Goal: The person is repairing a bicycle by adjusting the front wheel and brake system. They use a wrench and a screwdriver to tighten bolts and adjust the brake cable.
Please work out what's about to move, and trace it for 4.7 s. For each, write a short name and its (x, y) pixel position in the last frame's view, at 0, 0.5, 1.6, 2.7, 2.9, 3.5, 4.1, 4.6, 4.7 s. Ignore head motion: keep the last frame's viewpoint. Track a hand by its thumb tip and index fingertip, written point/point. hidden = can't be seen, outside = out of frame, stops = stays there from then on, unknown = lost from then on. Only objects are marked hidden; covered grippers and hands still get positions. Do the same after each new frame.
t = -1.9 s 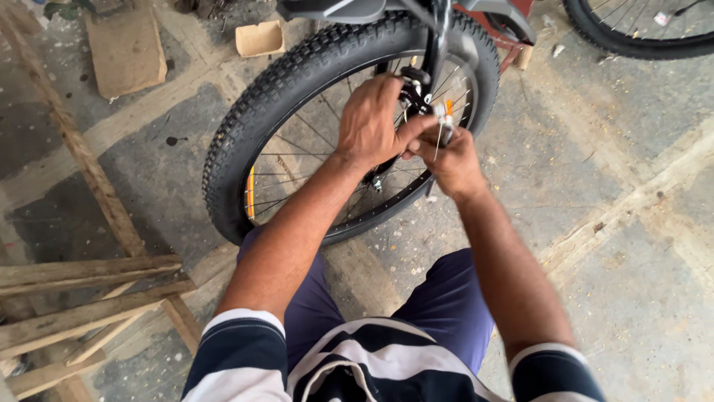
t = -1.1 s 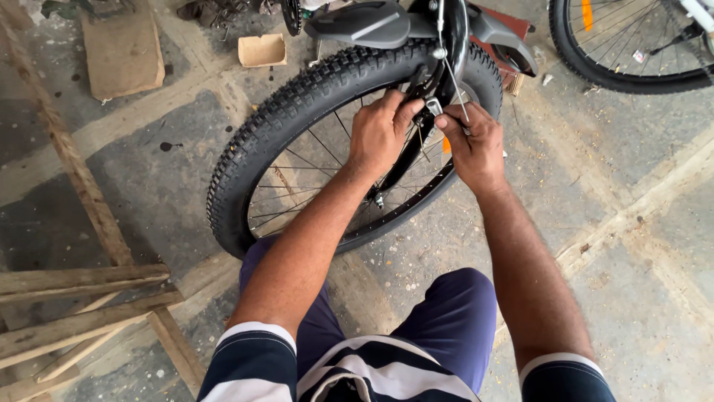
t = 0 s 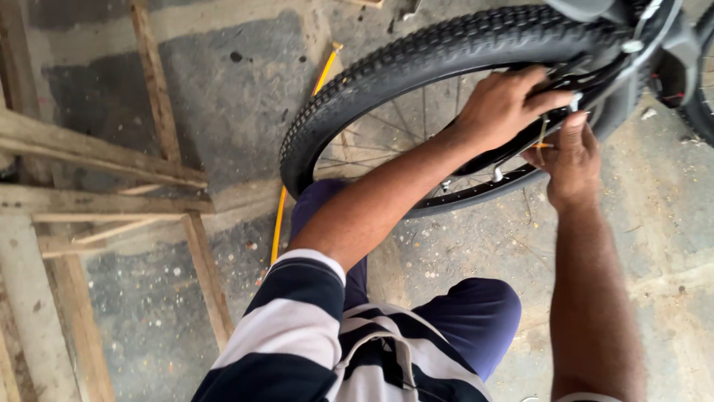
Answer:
silver ring wrench: (535, 141) hidden (517, 139) (553, 145) (563, 148) (681, 100) (653, 87) (574, 136) (579, 130)
left hand: (566, 101)/(555, 89) (581, 111)/(549, 81) (530, 110)/(523, 93) (553, 107)/(525, 94) (553, 106)/(529, 93) (553, 113)/(529, 93) (553, 108)/(533, 72) (536, 61)/(528, 81) (539, 64)/(521, 95)
right hand: (579, 122)/(553, 114) (562, 132)/(544, 144) (485, 130)/(490, 119) (539, 129)/(548, 150) (546, 134)/(550, 150) (578, 125)/(634, 104) (588, 121)/(640, 99) (549, 108)/(571, 92) (547, 104)/(567, 90)

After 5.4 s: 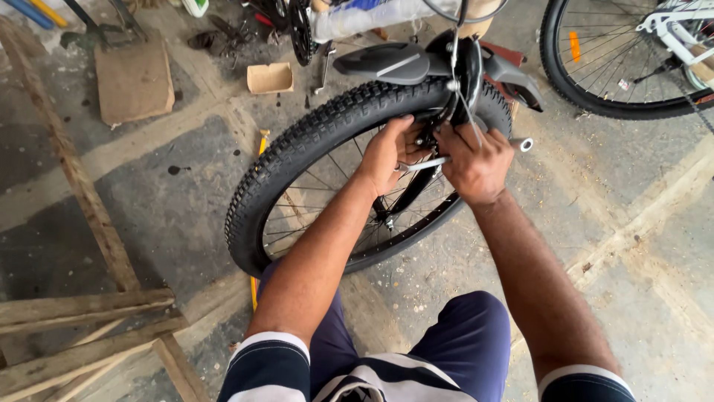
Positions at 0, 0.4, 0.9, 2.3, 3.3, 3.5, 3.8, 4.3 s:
left hand: (407, 116)/(430, 120) (418, 118)/(428, 123) (419, 116)/(430, 122) (425, 121)/(432, 131) (418, 123)/(429, 127) stops
right hand: (442, 130)/(443, 126) (437, 140)/(444, 129) (440, 138)/(446, 132) (437, 140)/(447, 137) (447, 142)/(443, 130) (443, 140)/(442, 131) (443, 145)/(440, 131) (438, 139)/(443, 130)

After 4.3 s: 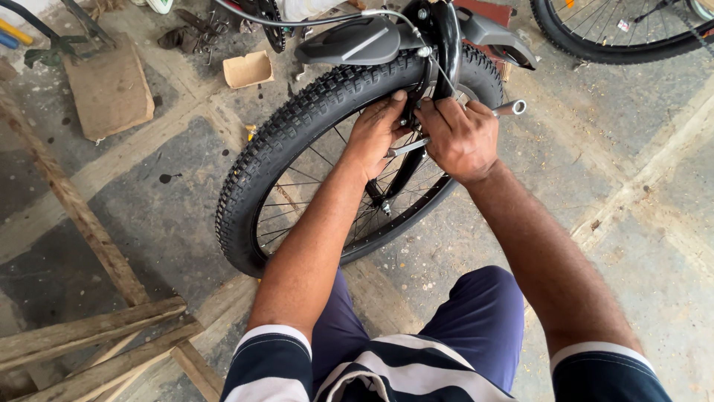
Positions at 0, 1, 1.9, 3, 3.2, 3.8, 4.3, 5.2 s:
silver ring wrench: (455, 132) (459, 129) (457, 129) (500, 84) (494, 70) (475, 120) (500, 96) (502, 76)
right hand: (421, 113)/(426, 103) (428, 114)/(422, 103) (425, 121)/(422, 108) (444, 119)/(468, 107) (448, 115)/(472, 90) (439, 127)/(465, 131) (443, 128)/(478, 116) (449, 124)/(476, 102)

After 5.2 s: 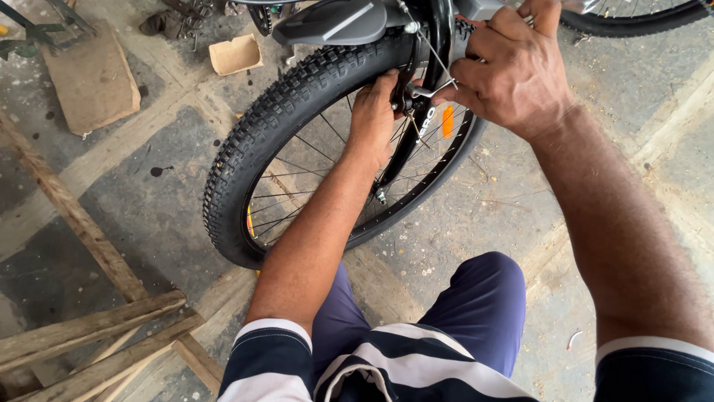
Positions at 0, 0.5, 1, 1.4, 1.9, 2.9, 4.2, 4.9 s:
silver ring wrench: (496, 50) (495, 53) (490, 83) (494, 73) (478, 98) (490, 106) (504, 56) (477, 39)
right hand: (442, 104)/(470, 79) (443, 99)/(470, 78) (441, 109)/(470, 93) (433, 106)/(465, 92) (428, 106)/(455, 105) (464, 93)/(453, 99) (442, 99)/(472, 86) (430, 94)/(465, 58)

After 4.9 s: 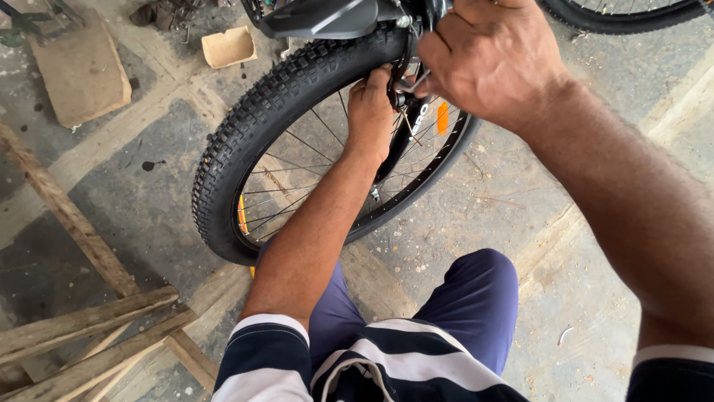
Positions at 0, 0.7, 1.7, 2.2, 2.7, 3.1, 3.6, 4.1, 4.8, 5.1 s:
silver ring wrench: (469, 33) (442, 27) (463, 24) (471, 92) (477, 119) (474, 109) (495, 52) (493, 55) (491, 60) (490, 61)
left hand: (384, 67)/(409, 75) (385, 67)/(401, 77) (389, 67)/(411, 78) (388, 68)/(406, 76) (400, 87)/(407, 81) (401, 89)/(408, 89) (386, 67)/(411, 72) stops
right hand: (421, 89)/(457, 52) (420, 57)/(442, 52) (411, 56)/(439, 49) (428, 97)/(461, 93) (445, 128)/(472, 124) (443, 113)/(468, 116) (438, 94)/(471, 63) (438, 97)/(467, 74) (438, 96)/(470, 80) (435, 97)/(467, 80)

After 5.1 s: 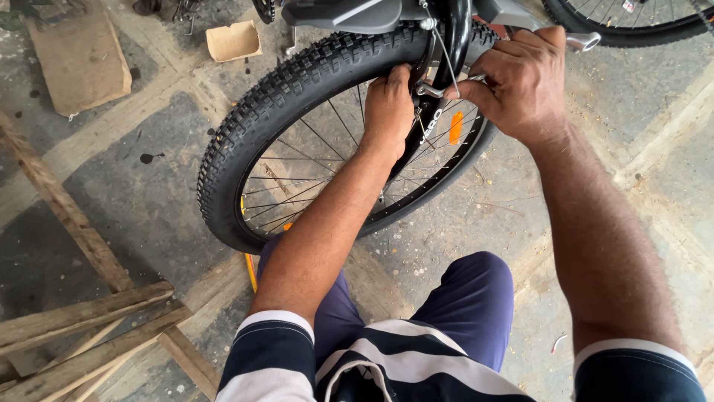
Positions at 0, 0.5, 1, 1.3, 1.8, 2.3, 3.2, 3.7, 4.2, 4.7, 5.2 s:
silver ring wrench: (507, 67) (475, 104) (507, 39) (512, 57) (488, 131) (499, 99) (478, 160) (421, 263) (429, 279) stops
red-handled screwdriver: hidden hidden hidden hidden hidden hidden hidden (332, 312) (347, 288) (495, 183) (462, 163)
left hand: (403, 66)/(426, 79) (400, 63)/(419, 73) (404, 65)/(424, 71) (404, 67)/(423, 74) (398, 90)/(404, 89) (389, 84)/(398, 90) (388, 74)/(386, 89) unknown
right hand: (449, 100)/(482, 85) (438, 100)/(461, 106) (446, 95)/(487, 71) (447, 102)/(481, 83) (442, 142)/(464, 130) (446, 114)/(477, 103) (435, 178)/(455, 170) (397, 290)/(390, 288) (354, 306)/(344, 296) (503, 202)/(506, 184) (467, 183)/(465, 162)

